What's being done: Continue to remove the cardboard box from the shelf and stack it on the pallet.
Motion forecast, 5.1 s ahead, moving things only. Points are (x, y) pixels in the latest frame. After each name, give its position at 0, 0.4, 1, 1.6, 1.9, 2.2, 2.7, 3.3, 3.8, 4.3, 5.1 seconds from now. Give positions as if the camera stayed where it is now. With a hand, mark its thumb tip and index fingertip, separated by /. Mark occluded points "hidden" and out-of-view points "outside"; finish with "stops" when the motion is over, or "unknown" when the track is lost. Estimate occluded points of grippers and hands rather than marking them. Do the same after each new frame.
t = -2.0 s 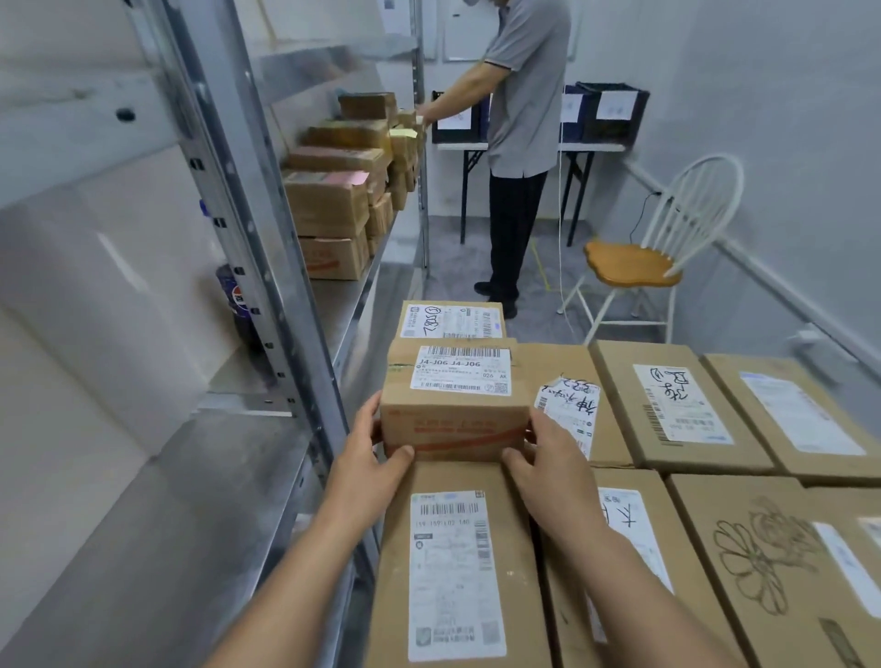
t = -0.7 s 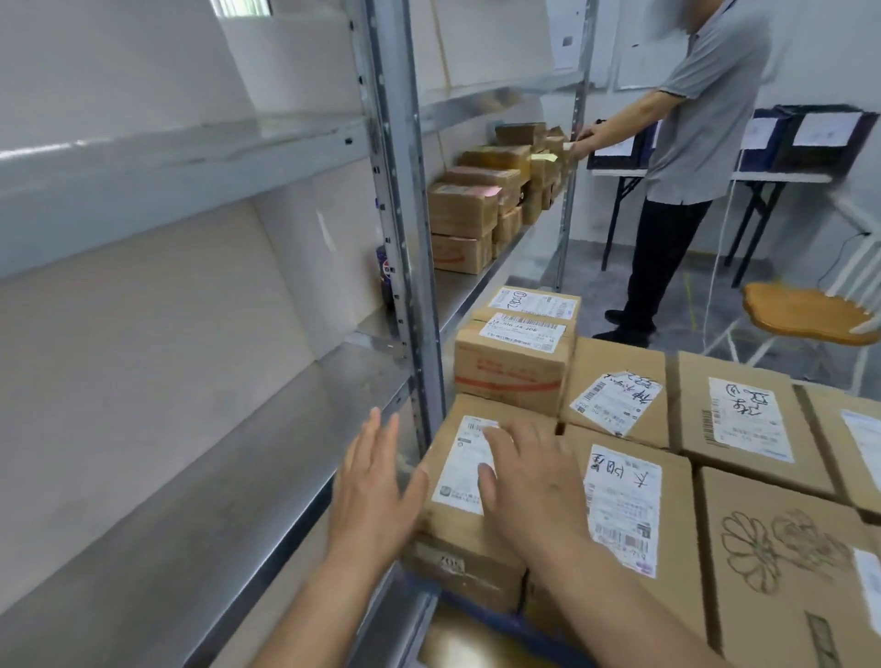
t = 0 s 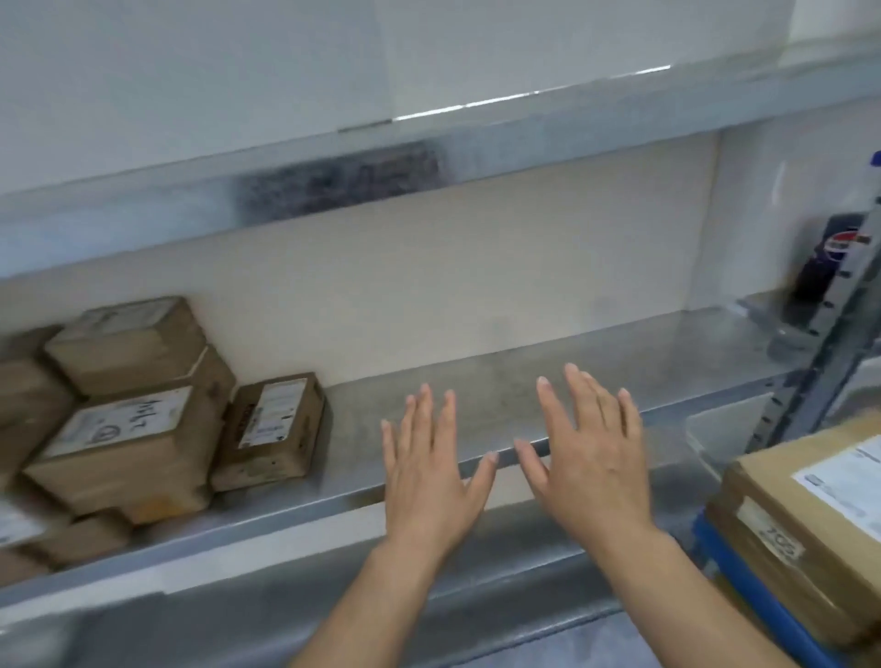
cardboard box marked 2954: (131, 448) (131, 448) (120, 442) (180, 428) (316, 405) (502, 399) (859, 451) outside outside outside outside
left hand: (493, 452)/(445, 383) (259, 453)/(213, 390) (57, 452)/(29, 436) (113, 473)/(97, 431) (269, 460)/(248, 402) (447, 447)/(436, 380) (742, 482)/(733, 392) (836, 440)/(868, 405) (846, 454)/(880, 416) (849, 453)/outside (753, 529)/(726, 484)
right hand: (522, 445)/(548, 397) (332, 435)/(375, 404) (154, 415)/(188, 419) (216, 480)/(251, 406) (351, 467)/(380, 406) (528, 468)/(574, 404) (864, 553)/outside outside outside outside (806, 568)/(816, 547)

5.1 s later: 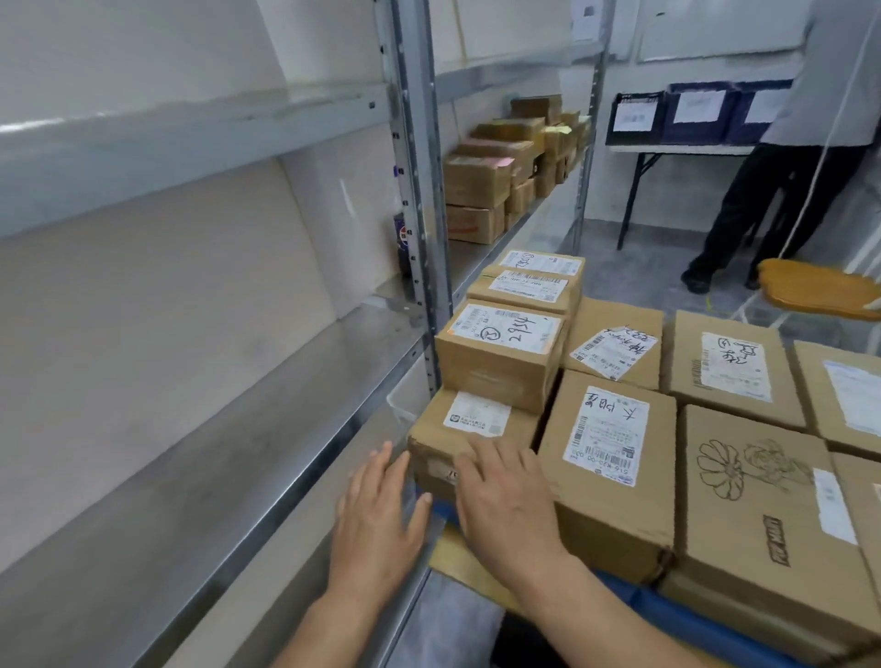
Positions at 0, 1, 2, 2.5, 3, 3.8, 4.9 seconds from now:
small cardboard box marked 0555, orange label corner: hidden hidden hidden hidden outside (231, 483) (479, 403)
left hand: (429, 495)/(407, 461) outside unknown
right hand: (470, 493)/(468, 473) outside unknown

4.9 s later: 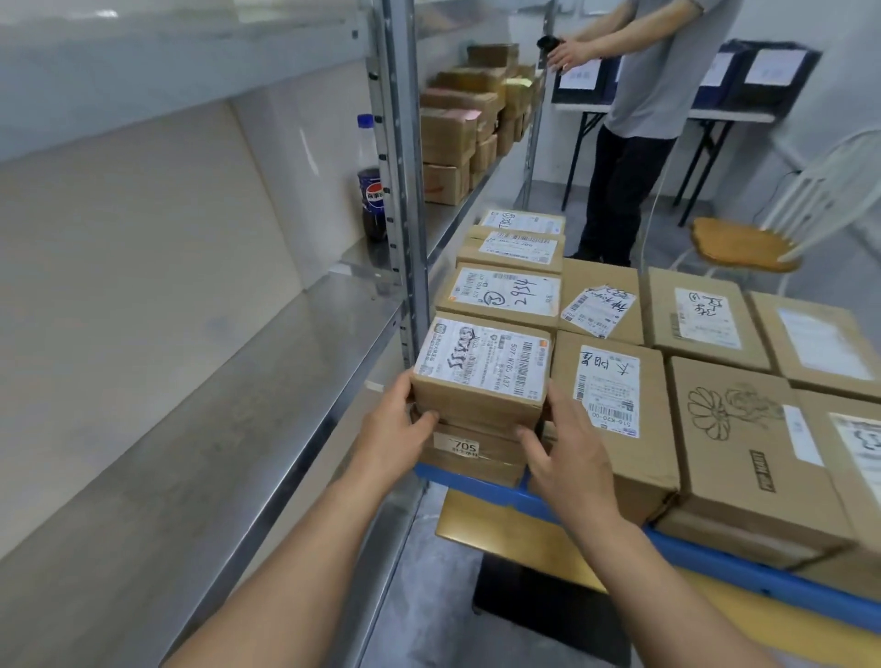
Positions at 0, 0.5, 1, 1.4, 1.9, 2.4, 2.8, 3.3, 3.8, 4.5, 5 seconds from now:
left hand: (432, 414)/(431, 370) (428, 415)/(431, 373) (432, 418)/(410, 358) (437, 400)/(397, 344) (325, 625)/(283, 603) outside unknown
right hand: (516, 426)/(541, 377) (519, 431)/(536, 386) (535, 429)/(549, 380) (541, 403)/(545, 371) (382, 561)/(378, 549) outside unknown

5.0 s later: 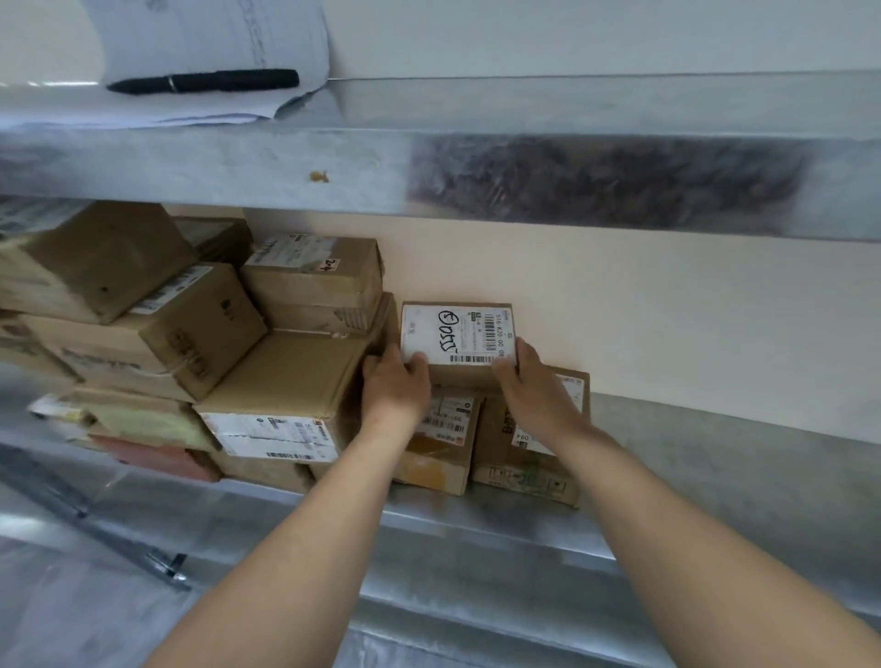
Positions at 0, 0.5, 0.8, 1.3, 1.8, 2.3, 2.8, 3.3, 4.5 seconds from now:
small flat cardboard box marked 0555: (458, 342) (500, 382) (586, 457) (787, 556) outside hidden hidden hidden hidden
left hand: (416, 348)/(406, 345) (460, 424)/(452, 374) (528, 500)/(526, 427) (705, 595)/(721, 508) outside unknown
right hand: (495, 356)/(492, 345) (519, 435)/(540, 390) (600, 528)/(649, 474) (807, 657)/outside outside unknown

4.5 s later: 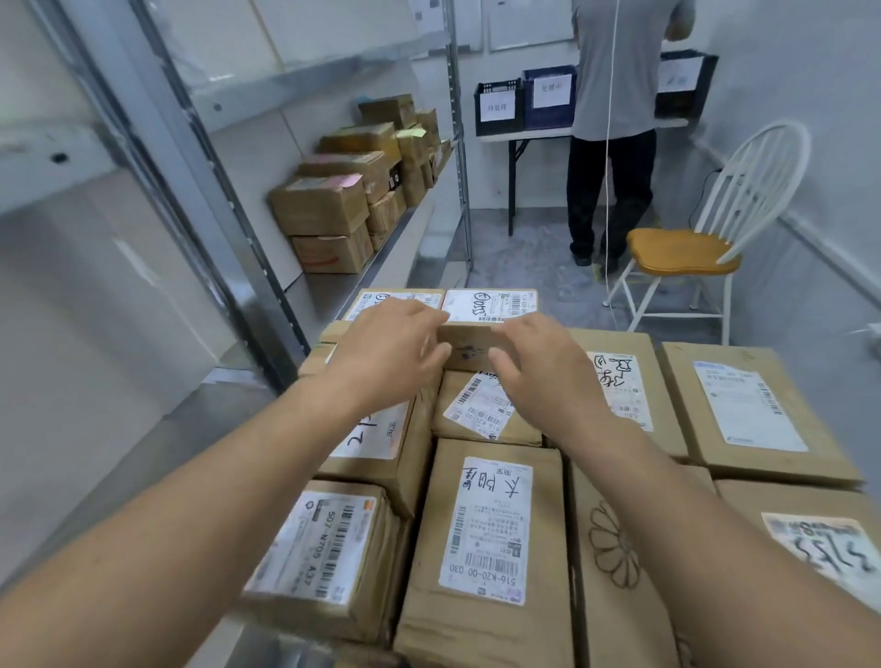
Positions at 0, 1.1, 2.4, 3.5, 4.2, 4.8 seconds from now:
right hand: (496, 341)/(492, 324) outside unknown

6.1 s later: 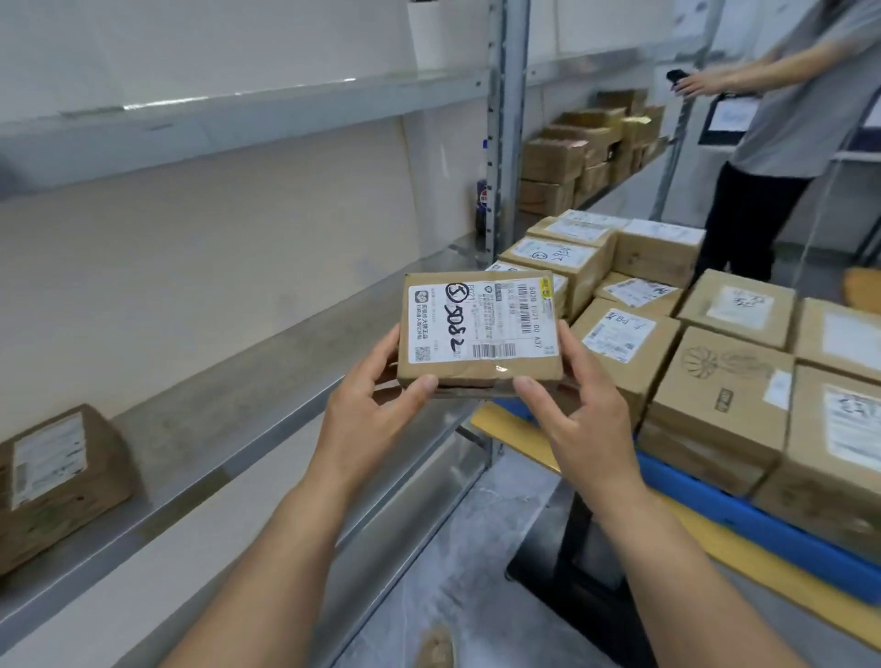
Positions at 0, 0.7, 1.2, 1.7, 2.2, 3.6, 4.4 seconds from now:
taped cardboard box marked 5082: (480, 331) (618, 197) (655, 220) (647, 243) (639, 251) (623, 241) hidden
left hand: (435, 379)/(413, 317) (574, 202)/(589, 179) (619, 226)/(629, 227) (616, 247)/(611, 249) (607, 253)/(606, 254) (441, 260)/(400, 234) outside
right hand: (515, 379)/(552, 318) (658, 226)/(670, 204) (687, 238)/(694, 226) (674, 261)/(680, 253) (666, 268)/(666, 272) (452, 278)/(458, 228) (56, 498)/(46, 420)

